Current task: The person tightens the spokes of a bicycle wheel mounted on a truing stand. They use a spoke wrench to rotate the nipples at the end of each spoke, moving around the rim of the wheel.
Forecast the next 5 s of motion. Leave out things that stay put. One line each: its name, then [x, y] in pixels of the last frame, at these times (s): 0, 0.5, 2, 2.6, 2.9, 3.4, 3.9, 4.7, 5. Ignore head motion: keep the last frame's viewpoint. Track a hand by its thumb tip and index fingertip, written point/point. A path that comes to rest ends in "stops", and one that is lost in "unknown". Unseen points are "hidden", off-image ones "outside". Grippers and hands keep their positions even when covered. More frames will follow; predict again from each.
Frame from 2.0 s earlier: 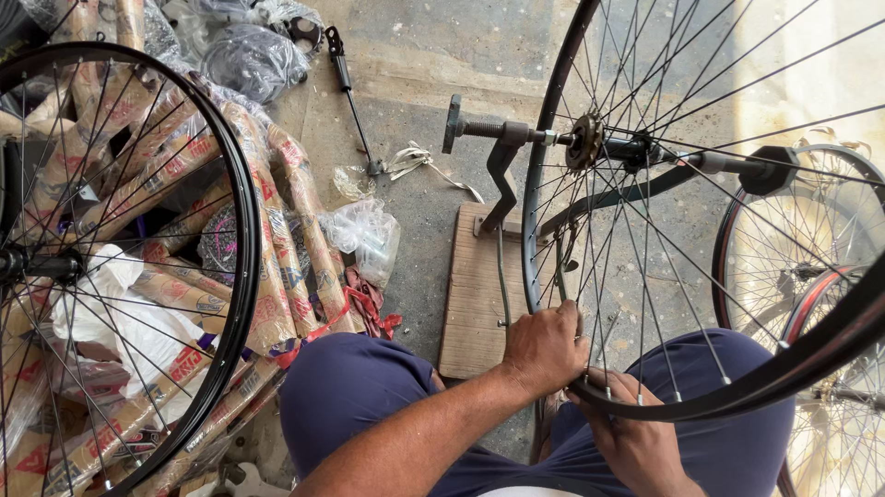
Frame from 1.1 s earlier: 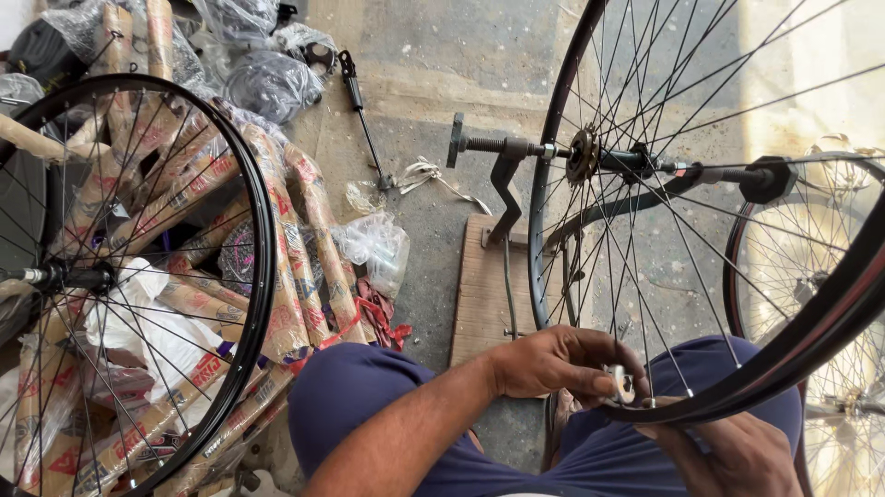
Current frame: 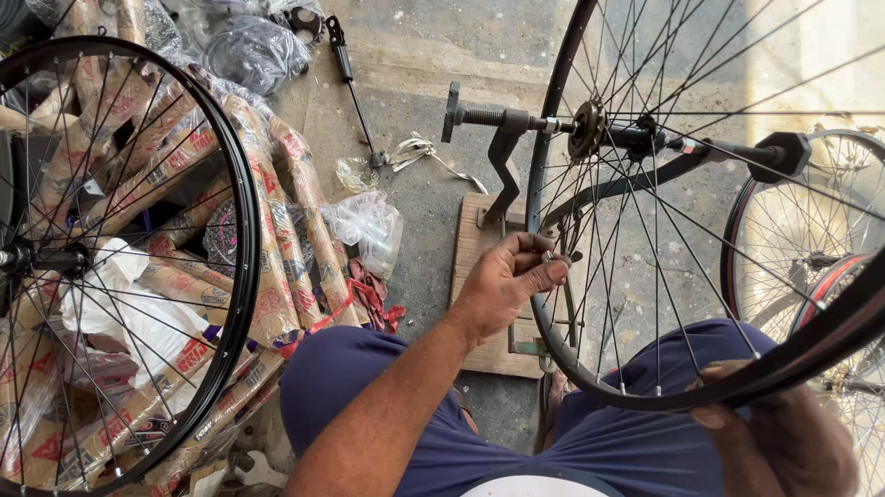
black bicycle wheel with red rim tape and sprocket: [629, 137] [632, 136] [632, 137] [631, 136] [628, 136] [629, 136] [623, 139] [634, 137] [588, 139]
small round silver spoke wrench: [556, 261] [574, 330] [585, 346] [574, 333] [580, 338] [588, 349] [571, 343] [553, 300] [590, 290]
left hand: [566, 272]/[560, 256] [587, 345]/[576, 317] [599, 362]/[598, 340] [590, 350]/[577, 326] [588, 362]/[586, 332] [593, 364]/[593, 347] [602, 359]/[561, 344] [671, 416]/[638, 377] [537, 392]/[540, 357]
right hand: [709, 405]/[723, 373] [596, 395]/[602, 374] [631, 414]/[647, 380] [603, 399]/[605, 375] [607, 402]/[610, 382] [618, 399]/[630, 381] [598, 397]/[604, 375] [560, 307]/[557, 294] [597, 286]/[595, 272]

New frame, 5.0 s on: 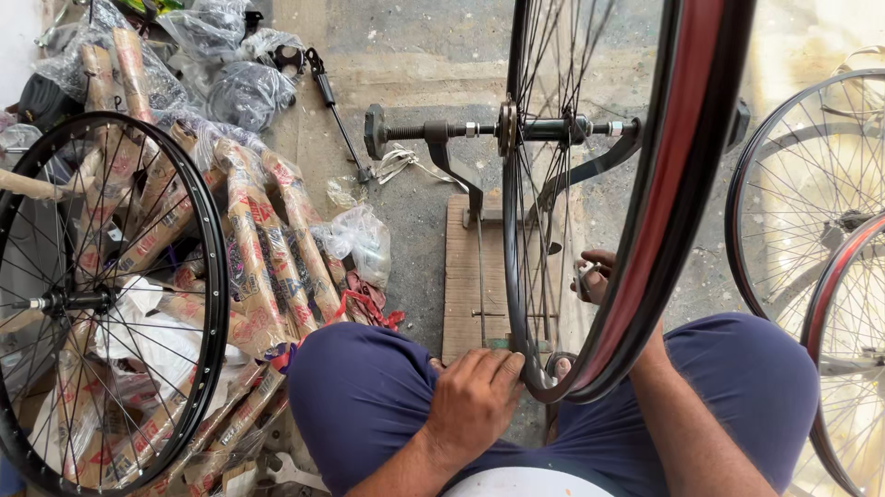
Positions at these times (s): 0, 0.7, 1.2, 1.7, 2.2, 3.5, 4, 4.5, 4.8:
black bicycle wheel with red rim tape and sprocket: [548, 130] [551, 130] [600, 114] [603, 114] [603, 110] [577, 123] stops
small round silver spoke wrench: [585, 279] [585, 269] [565, 315] [566, 311] [574, 323] [572, 321] [565, 327] [581, 354] [577, 338]
left hand: [523, 387]/[521, 352] [551, 410]/[541, 376] [582, 281]/[555, 248] [565, 275]/[567, 271] [574, 302]/[579, 299] [579, 337]/[583, 316] [574, 344]/[570, 322] [559, 351]/[600, 338] [593, 358]/[571, 346]
right hand: [589, 274]/[590, 260] [581, 270]/[586, 253] [566, 318]/[557, 300] [571, 315]/[561, 292] [583, 334]/[580, 311] [644, 390]/[653, 360] [594, 391]/[597, 370] [625, 391]/[635, 371] [609, 390]/[609, 371]

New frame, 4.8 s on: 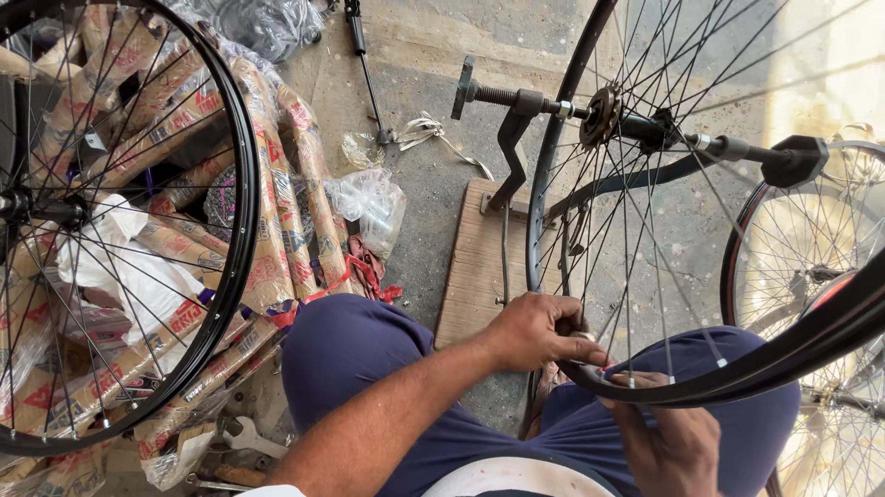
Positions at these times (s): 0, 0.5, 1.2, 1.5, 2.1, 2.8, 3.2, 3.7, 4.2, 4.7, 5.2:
small round silver spoke wrench: [582, 341] [615, 364] [584, 340] [577, 321] [579, 334] [578, 326] [578, 329] [551, 314] [562, 322] [587, 339] [563, 292]
left hand: [598, 362]/[572, 347] [594, 356]/[621, 350] [564, 264]/[550, 237] [574, 287]/[573, 291] [587, 341]/[588, 330] [600, 341]/[569, 314] [576, 323]/[587, 312] [553, 314]/[561, 300] [572, 340]/[566, 318] [593, 359]/[589, 343] [572, 301]/[572, 293]
right hand: [613, 395]/[619, 377] [660, 407]/[670, 382] [594, 351]/[588, 326] [584, 333]/[582, 306] [591, 384]/[589, 357] [586, 368]/[593, 362] [587, 383]/[592, 365] [597, 392]/[607, 374] [608, 393]/[619, 374] [644, 399]/[656, 374] [629, 398]/[640, 368]

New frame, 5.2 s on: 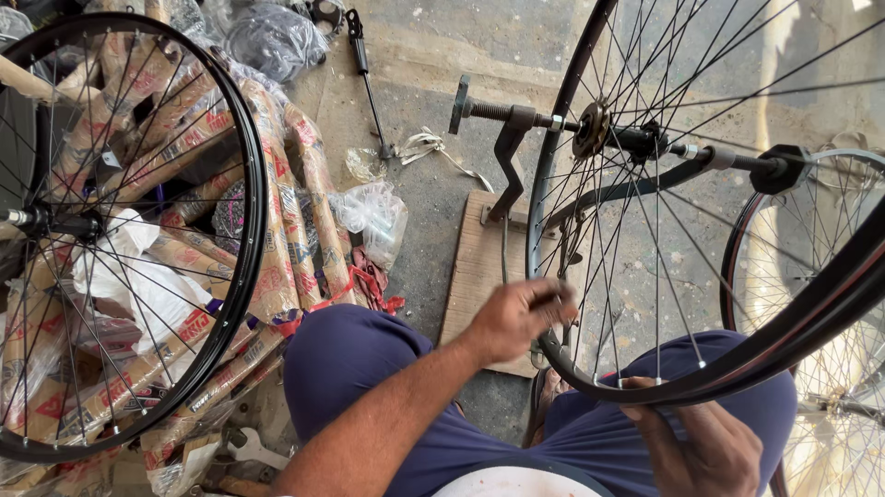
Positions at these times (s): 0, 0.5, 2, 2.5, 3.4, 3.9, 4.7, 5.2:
black bicycle wheel with red rim tape and sprocket: [633, 139] [632, 139] [618, 141] [630, 139] [592, 142] [594, 141] [631, 135] [649, 133]
small round silver spoke wrench: [563, 300] [562, 324] [562, 337] [553, 300] [559, 330] [550, 339] [563, 318] [562, 323]
left hand: [572, 308]/[572, 301] [576, 344]/[565, 323] [574, 360]/[564, 335] [632, 401]/[612, 359] [526, 393]/[532, 360] [527, 397]/[535, 364] [574, 286]/[547, 233] [582, 292]/[558, 264]
right hand: [629, 404]/[640, 374] [669, 393]/[690, 366] [596, 354]/[591, 336] [556, 311]/[557, 288] [562, 317]/[556, 315] [546, 322]/[543, 334] [561, 315]/[556, 303] [573, 326]/[565, 309]

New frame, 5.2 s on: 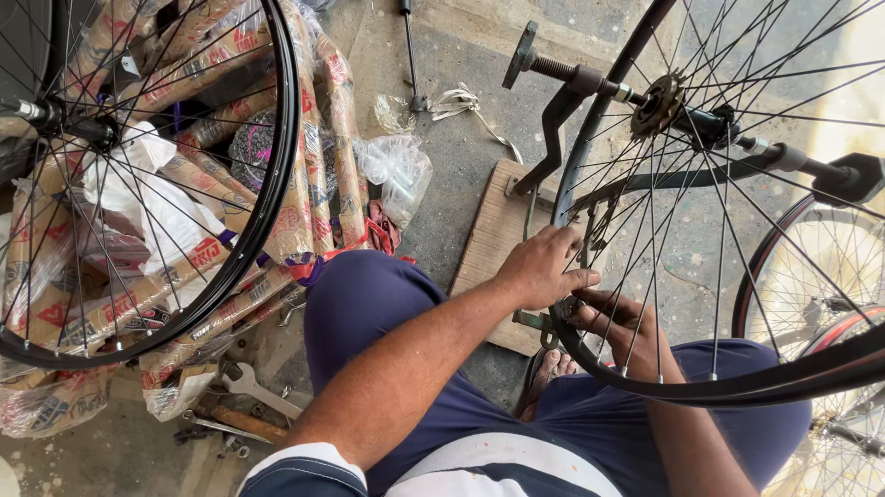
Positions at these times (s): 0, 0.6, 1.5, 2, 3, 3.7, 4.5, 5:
black bicycle wheel with red rim tape and sprocket: [700, 124] [695, 122] [696, 124] [697, 122] [696, 122] [687, 126] [679, 127] [674, 127]
small round silver spoke wrench: [571, 308] [588, 312] [595, 300] [581, 313] [588, 313] [606, 332] [613, 340] [590, 327]
left hand: [597, 280]/[576, 249] [596, 314]/[573, 275] [590, 274]/[582, 275] [597, 284]/[593, 280] [599, 331]/[584, 308] [614, 340]/[606, 327] [616, 333]/[616, 329] [602, 330]/[590, 311]
right hand: [583, 312]/[576, 294] [580, 352]/[588, 337] [601, 303]/[600, 284] [584, 316]/[581, 300] [593, 356]/[604, 347] [606, 368]/[615, 352] [615, 372]/[626, 356] [597, 372]/[604, 354]

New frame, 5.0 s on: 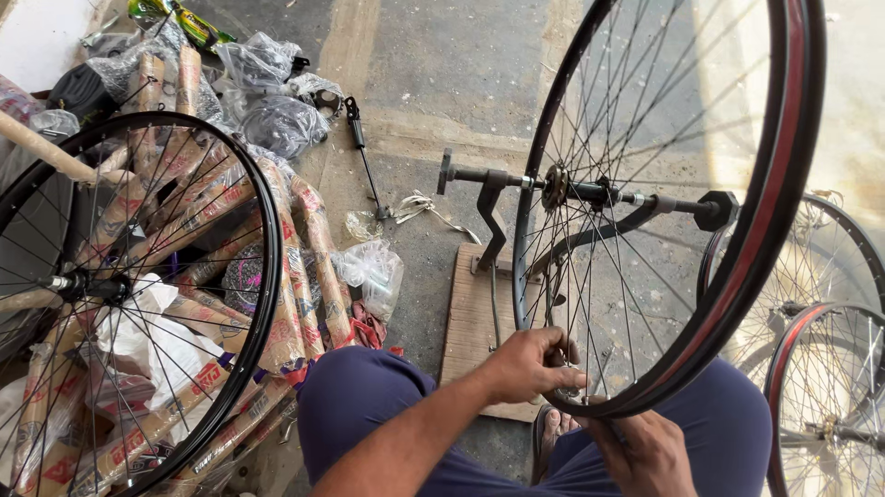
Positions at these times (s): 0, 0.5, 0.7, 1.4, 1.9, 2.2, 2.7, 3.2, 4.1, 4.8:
small round silver spoke wrench: [573, 377] [558, 347] [540, 356] [561, 377] [572, 390] [586, 392] [559, 351] [558, 369] [578, 391] [573, 387]
left hand: [582, 377]/[570, 363] [550, 344]/[560, 335] [536, 354]/[542, 344] [569, 373]/[572, 370] [574, 381]/[588, 381] [572, 380]/[596, 381] [575, 360]/[573, 352] [569, 389]/[553, 361] [579, 392]/[591, 385] [559, 380]/[584, 376]
right hand: [591, 421]/[592, 401] [598, 429]/[603, 410] [602, 429]/[609, 410] [622, 418]/[625, 399] [642, 415]/[649, 392] [667, 402]/[674, 388] [643, 426]/[648, 403] [662, 412]/[677, 396] [643, 426]/[640, 405] [590, 425]/[585, 409]

